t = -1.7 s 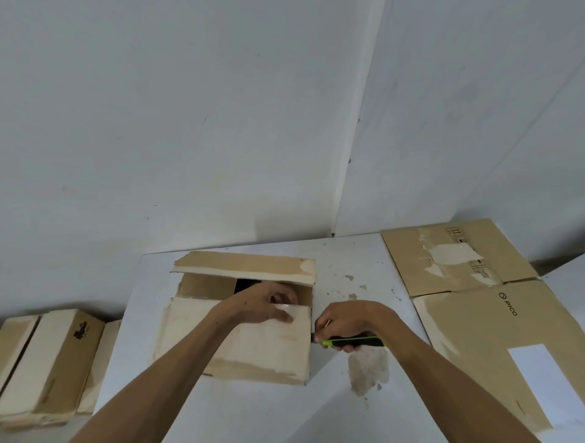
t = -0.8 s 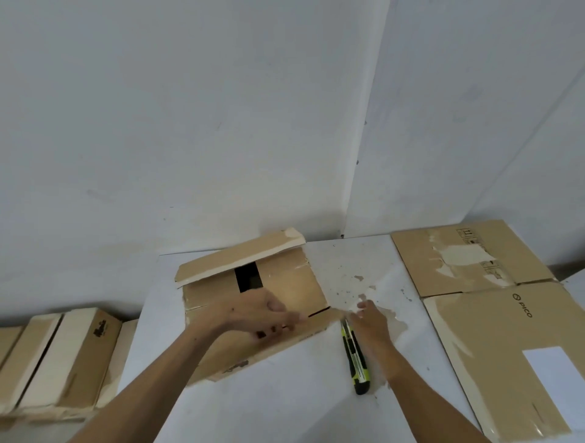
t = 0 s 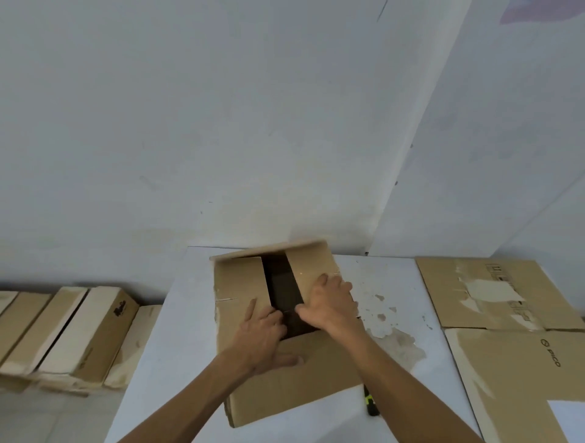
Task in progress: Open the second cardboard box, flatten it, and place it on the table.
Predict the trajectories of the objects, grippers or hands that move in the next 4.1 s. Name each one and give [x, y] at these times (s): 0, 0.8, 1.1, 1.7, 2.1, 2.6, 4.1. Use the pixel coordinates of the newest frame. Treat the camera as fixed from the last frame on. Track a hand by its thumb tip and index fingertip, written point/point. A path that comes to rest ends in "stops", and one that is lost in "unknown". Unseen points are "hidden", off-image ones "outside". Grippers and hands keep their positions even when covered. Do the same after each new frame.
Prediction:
brown PICO cardboard box: [283, 320] [280, 293] [291, 272] [281, 273] [273, 272] [265, 266] [248, 249]
left hand: [304, 358]/[282, 334] [291, 303]/[271, 313] [252, 290]/[232, 295] [259, 267]/[252, 252] [237, 247]/[235, 238] [215, 245]/[157, 235] [322, 301]/[282, 239]
right hand: [297, 304]/[324, 280] [358, 238]/[351, 232] [357, 213]/[348, 208] [301, 226]/[312, 229] [304, 264]/[314, 293] [311, 257]/[324, 261] [330, 191]/[329, 172]

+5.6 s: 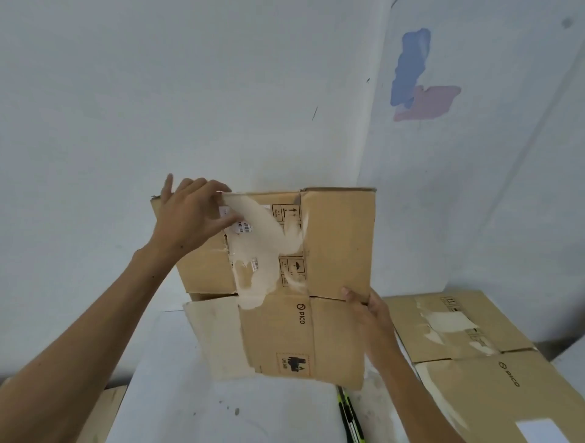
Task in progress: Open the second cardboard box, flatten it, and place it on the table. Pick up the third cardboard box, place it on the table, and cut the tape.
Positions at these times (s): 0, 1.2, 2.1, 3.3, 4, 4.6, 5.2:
brown PICO cardboard box: [274, 283] [564, 336] [506, 352] [507, 360] [464, 386] stops
left hand: [244, 217]/[227, 191] [446, 318]/[443, 328] [432, 350]/[423, 357] [416, 359]/[408, 365] outside/[170, 425] outside outside
right hand: [344, 290]/[341, 281] [575, 292]/[576, 298] [540, 336]/[528, 333] [471, 343]/[475, 331] [233, 397]/[238, 378] outside/[5, 428] [8, 432]/[48, 426]

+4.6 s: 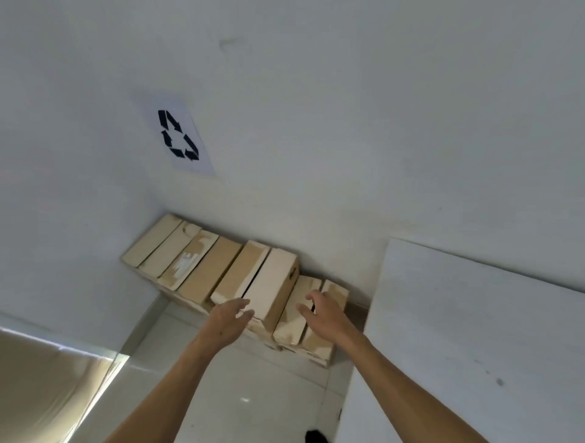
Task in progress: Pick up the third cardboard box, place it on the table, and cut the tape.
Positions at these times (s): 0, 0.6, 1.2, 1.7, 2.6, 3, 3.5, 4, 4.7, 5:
brown PICO cardboard box: [258, 285] [258, 285] [260, 283] [295, 257] outside [568, 366] [561, 360] [569, 366] [581, 392] outside
left hand: [253, 312]/[248, 303] [230, 278]/[224, 274] [250, 274]/[232, 263] [273, 253]/[249, 236] [543, 326]/[563, 352] [522, 330]/[505, 351] outside/[552, 327] outside/[567, 336] outside/[547, 289] outside/[540, 317]
right hand: [297, 303]/[304, 297] [260, 283]/[280, 290] [277, 285]/[278, 291] [309, 260]/[339, 270] outside outside/[580, 347] outside outside outside outside

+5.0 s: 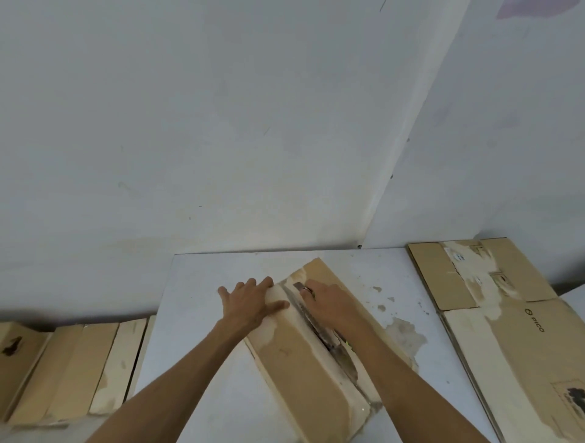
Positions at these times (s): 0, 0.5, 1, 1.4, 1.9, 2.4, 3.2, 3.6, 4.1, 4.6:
green and black utility knife: [324, 324] [317, 326] [317, 327] [317, 327] [326, 332] [365, 345] [411, 394] [417, 409] [406, 403] [412, 393]
brown PICO cardboard box: [320, 352] [321, 348] [320, 349] [320, 347] [317, 349] [319, 354] [316, 352] [320, 355] [326, 363] [329, 363]
left hand: [287, 299]/[268, 288] [278, 294]/[270, 285] [277, 293]/[269, 284] [277, 293]/[269, 285] [276, 292]/[268, 285] [276, 294]/[268, 279] [313, 337]/[312, 317] [339, 370]/[327, 330] outside/[335, 351] [363, 439]/[340, 359]
right hand: [305, 286]/[310, 299] [289, 279]/[297, 289] [287, 278]/[294, 286] [290, 284]/[297, 295] [302, 301]/[312, 316] [322, 330]/[337, 345] [357, 375]/[372, 390] [370, 385]/[385, 401] [358, 369]/[372, 384] [373, 384]/[378, 394]

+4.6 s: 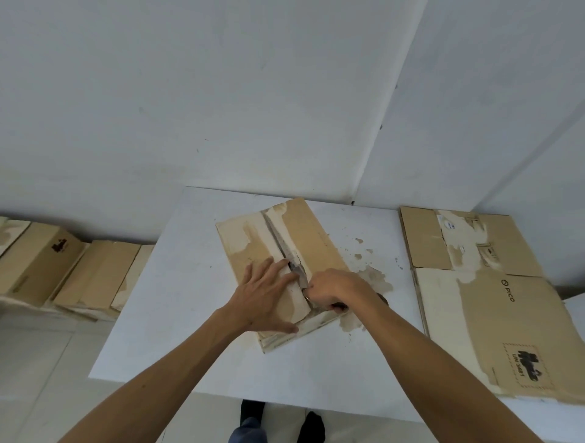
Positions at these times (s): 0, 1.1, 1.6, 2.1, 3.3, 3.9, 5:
green and black utility knife: [346, 301] [363, 318] [353, 317] [356, 318] [359, 273] [340, 255] [316, 212]
brown PICO cardboard box: [285, 272] [288, 262] [289, 265] [291, 263] [283, 282] [282, 280] [254, 263]
left hand: [298, 330]/[296, 273] [295, 311]/[301, 277] [296, 313]/[302, 277] [297, 313]/[303, 277] [296, 291]/[290, 288] [283, 240]/[252, 216] [271, 237]/[263, 202]
right hand: [318, 295]/[323, 306] [318, 305]/[332, 319] [311, 310]/[318, 300] [314, 304]/[323, 300] [312, 260]/[338, 247] [299, 256]/[318, 239] [281, 215]/[294, 220]

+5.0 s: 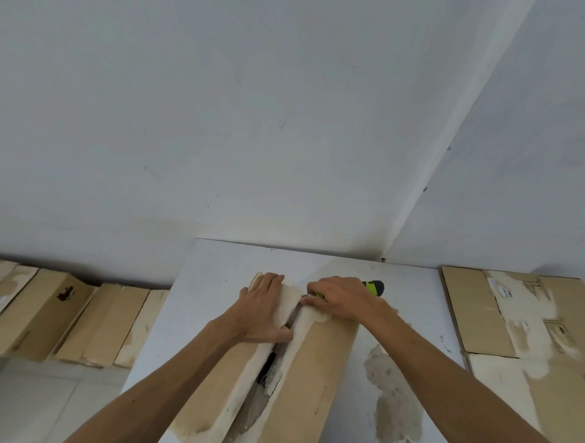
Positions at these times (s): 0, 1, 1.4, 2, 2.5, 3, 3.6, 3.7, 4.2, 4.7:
green and black utility knife: [346, 291] [342, 294] [347, 306] [362, 274] [365, 306] [367, 308] [381, 372] [383, 388] [397, 406] [401, 400]
brown PICO cardboard box: [270, 365] [260, 363] [262, 365] [253, 369] [294, 337] [296, 333] [299, 320] [303, 317] stops
left hand: [291, 332]/[281, 277] [284, 332]/[268, 274] [299, 332]/[277, 271] [296, 318]/[276, 268] [232, 243]/[228, 259] [281, 327]/[283, 328] [333, 336]/[330, 343] [340, 332]/[334, 335] [350, 331]/[343, 335] [348, 329]/[340, 332]
right hand: [303, 297]/[318, 299] [300, 298]/[318, 307] [307, 310]/[326, 316] [334, 269]/[348, 282] [315, 306]/[344, 284] [331, 318]/[361, 301] [345, 353]/[362, 360] [347, 370]/[364, 378] [349, 369]/[365, 374] [355, 362]/[371, 370]

